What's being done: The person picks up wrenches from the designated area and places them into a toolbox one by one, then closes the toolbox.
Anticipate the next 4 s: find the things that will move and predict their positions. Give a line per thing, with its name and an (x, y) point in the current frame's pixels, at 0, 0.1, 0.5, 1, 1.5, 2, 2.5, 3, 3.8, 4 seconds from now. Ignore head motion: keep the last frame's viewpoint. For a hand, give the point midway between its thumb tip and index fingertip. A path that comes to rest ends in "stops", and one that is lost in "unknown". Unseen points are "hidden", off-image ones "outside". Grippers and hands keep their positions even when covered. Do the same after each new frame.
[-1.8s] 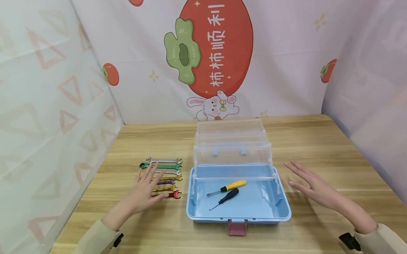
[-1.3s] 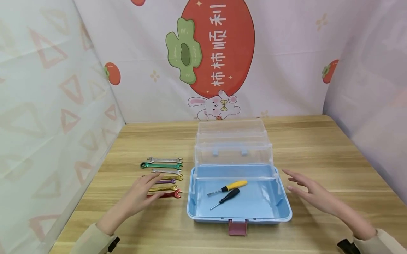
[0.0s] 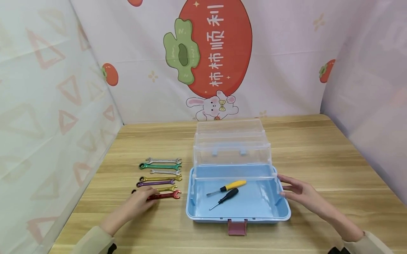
red ratchet wrench: (158, 196) (158, 196) (158, 197) (158, 197) (157, 196) (159, 186) (165, 173) (178, 165) (203, 156) (211, 155)
left hand: (158, 200) (159, 200) (158, 199) (158, 199) (158, 199) (158, 190) (166, 177) (180, 168) (205, 159) (213, 159)

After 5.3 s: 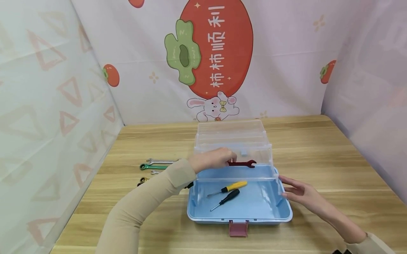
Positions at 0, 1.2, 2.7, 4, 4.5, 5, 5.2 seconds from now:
left hand: (232, 166) (232, 164) (223, 164) (182, 180) (171, 189) (166, 191) (166, 191)

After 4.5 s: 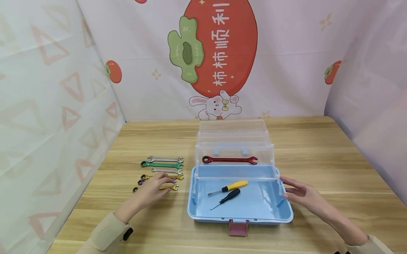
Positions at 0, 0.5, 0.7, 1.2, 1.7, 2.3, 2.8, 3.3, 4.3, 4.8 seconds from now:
gold ratchet wrench: (158, 188) (158, 188) (158, 188) (157, 188) (156, 188) (157, 188) (158, 183) (164, 178) (182, 162) (199, 157)
left hand: (172, 187) (167, 189) (166, 189) (165, 189) (165, 189) (165, 189) (166, 183) (171, 178) (190, 164) (206, 159)

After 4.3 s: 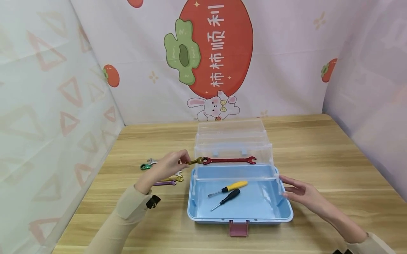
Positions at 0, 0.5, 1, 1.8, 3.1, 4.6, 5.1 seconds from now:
gold ratchet wrench: (181, 164) (197, 158) (216, 156) (227, 164) (224, 166) stops
left hand: (189, 166) (205, 160) (224, 157) (237, 166) (237, 168) (237, 167) (231, 166)

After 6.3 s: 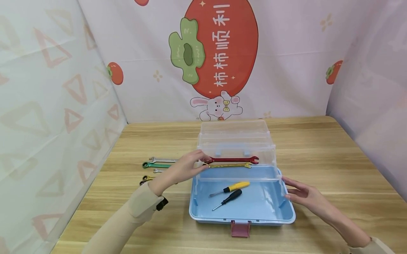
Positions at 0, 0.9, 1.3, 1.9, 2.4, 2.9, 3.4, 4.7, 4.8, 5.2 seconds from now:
purple ratchet wrench: (142, 183) (142, 183) (142, 183) (142, 183) (161, 180) (160, 180) (161, 181) (161, 182) (161, 181) (163, 179)
left hand: (209, 165) (185, 173) (178, 176) (169, 183) (166, 184) stops

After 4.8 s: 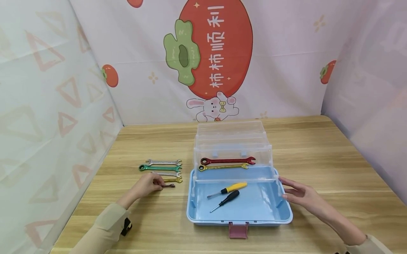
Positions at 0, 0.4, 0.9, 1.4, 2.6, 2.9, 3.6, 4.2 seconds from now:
purple ratchet wrench: (156, 186) (158, 183) (161, 179) (165, 175) (187, 164) (194, 162) (211, 159) (223, 162)
left hand: (162, 188) (163, 186) (165, 182) (169, 178) (192, 166) (200, 163) (217, 162) (229, 163)

